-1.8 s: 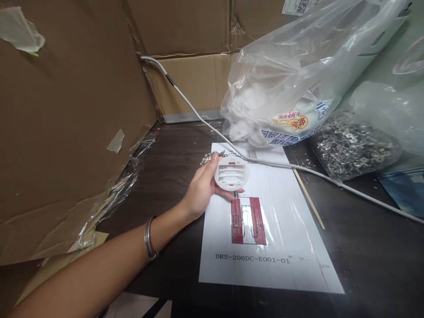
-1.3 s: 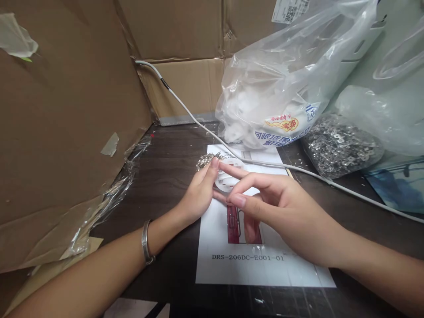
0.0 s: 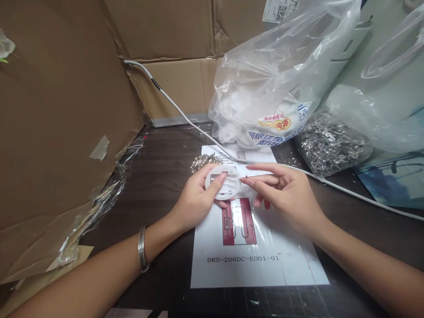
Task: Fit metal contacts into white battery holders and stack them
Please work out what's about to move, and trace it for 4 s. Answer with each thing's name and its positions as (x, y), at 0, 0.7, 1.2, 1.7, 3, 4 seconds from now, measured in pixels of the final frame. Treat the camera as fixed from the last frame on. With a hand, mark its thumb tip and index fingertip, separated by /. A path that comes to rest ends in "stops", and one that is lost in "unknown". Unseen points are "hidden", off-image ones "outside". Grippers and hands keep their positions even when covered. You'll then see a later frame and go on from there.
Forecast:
round white battery holder: (223, 182) (224, 184) (224, 183) (229, 185) (227, 188) (224, 191)
left hand: (230, 174)/(230, 173) (227, 179)/(227, 174) (229, 182)/(228, 171) (233, 189)/(232, 173) (232, 191)/(232, 176) (233, 187)/(229, 181)
right hand: (245, 181)/(242, 174) (239, 178)/(244, 179) (238, 181)/(241, 180) (238, 180)/(243, 181) (239, 184)/(242, 185) (287, 180)/(302, 188)

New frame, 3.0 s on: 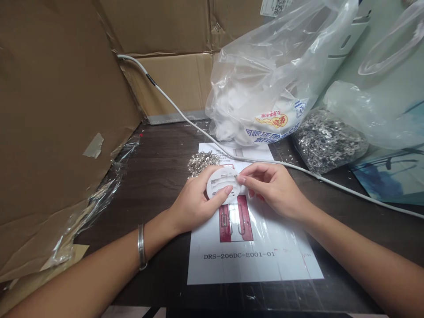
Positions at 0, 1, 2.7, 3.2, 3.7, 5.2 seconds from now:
thin wooden stick: (295, 195) (295, 195) (295, 195) (295, 195) (295, 195) (283, 202)
right hand: (235, 181)/(238, 182) (283, 178)/(298, 185) unknown

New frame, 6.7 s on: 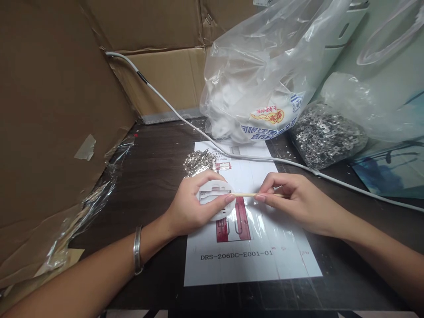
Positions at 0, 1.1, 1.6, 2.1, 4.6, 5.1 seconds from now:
round white battery holder: (216, 199) (206, 184) (204, 182) (207, 184) (209, 183) (211, 186)
thin wooden stick: (262, 195) hidden hidden (389, 83) (389, 92) (386, 96)
left hand: (232, 196)/(226, 191) (218, 172)/(215, 174) (215, 170)/(216, 167) (217, 172)/(218, 173) stops

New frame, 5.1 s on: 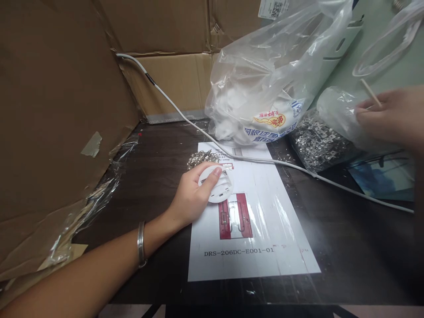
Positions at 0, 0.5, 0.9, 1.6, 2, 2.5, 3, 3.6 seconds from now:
thin wooden stick: (379, 104) (324, 139) (276, 170) (268, 176) (276, 178) (273, 184) (263, 185) (262, 180)
small metal contact: hidden hidden (240, 176) (236, 179) (243, 176) (238, 177) (233, 181) (234, 185)
left hand: (221, 170)/(224, 173) (221, 170)/(224, 174) (222, 173)/(226, 176) (230, 180)/(225, 173) stops

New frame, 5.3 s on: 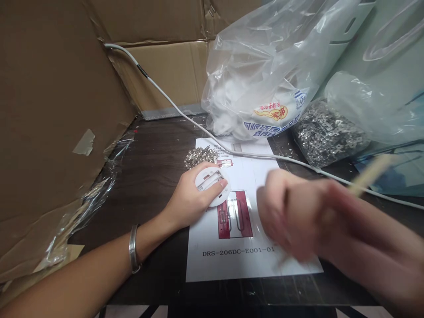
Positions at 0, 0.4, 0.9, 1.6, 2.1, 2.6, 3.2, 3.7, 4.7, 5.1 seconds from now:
thin wooden stick: (335, 209) hidden hidden (286, 167) (273, 173) (273, 177) (268, 176) (269, 178) stops
left hand: (227, 182)/(221, 177) (227, 181)/(222, 177) (227, 182)/(222, 176) (233, 186)/(225, 177) (231, 185)/(225, 178) (226, 182)/(224, 182) (226, 181)/(225, 181) (225, 181)/(224, 181) (226, 182)/(227, 181) (226, 182)/(228, 182)

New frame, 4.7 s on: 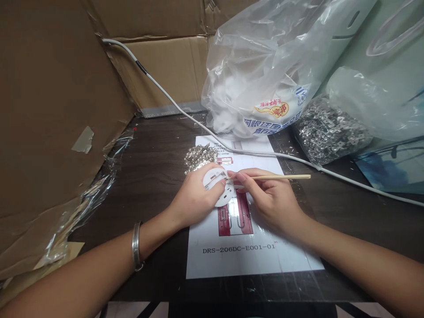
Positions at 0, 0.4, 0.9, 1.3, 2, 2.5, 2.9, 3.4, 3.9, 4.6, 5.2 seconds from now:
round white battery holder: (217, 187) (217, 187) (218, 188) (218, 188) (219, 189) (220, 191) (220, 192) (220, 191) (220, 191) (222, 190) (228, 183)
thin wooden stick: (269, 178) (270, 179) (267, 178) (273, 174) (270, 176) (271, 175) (270, 173) (278, 179) (276, 176) (272, 172) (276, 163)
left hand: (226, 180)/(228, 179) (226, 180)/(228, 179) (227, 181)/(229, 180) (229, 180)/(231, 179) (229, 179)/(231, 181) (230, 182)/(232, 184) (231, 182)/(232, 185) (232, 180)/(233, 184) (233, 181)/(233, 186) (231, 180)/(235, 183) (237, 173)/(240, 175)
right hand: (237, 177)/(228, 180) (238, 177)/(227, 179) (237, 177)/(227, 186) (241, 171)/(231, 179) (239, 176)/(231, 179) (235, 179)/(235, 181) (235, 179)/(233, 182) (238, 179)/(236, 180) (238, 179)/(239, 183) (236, 175)/(234, 185) (240, 165)/(238, 174)

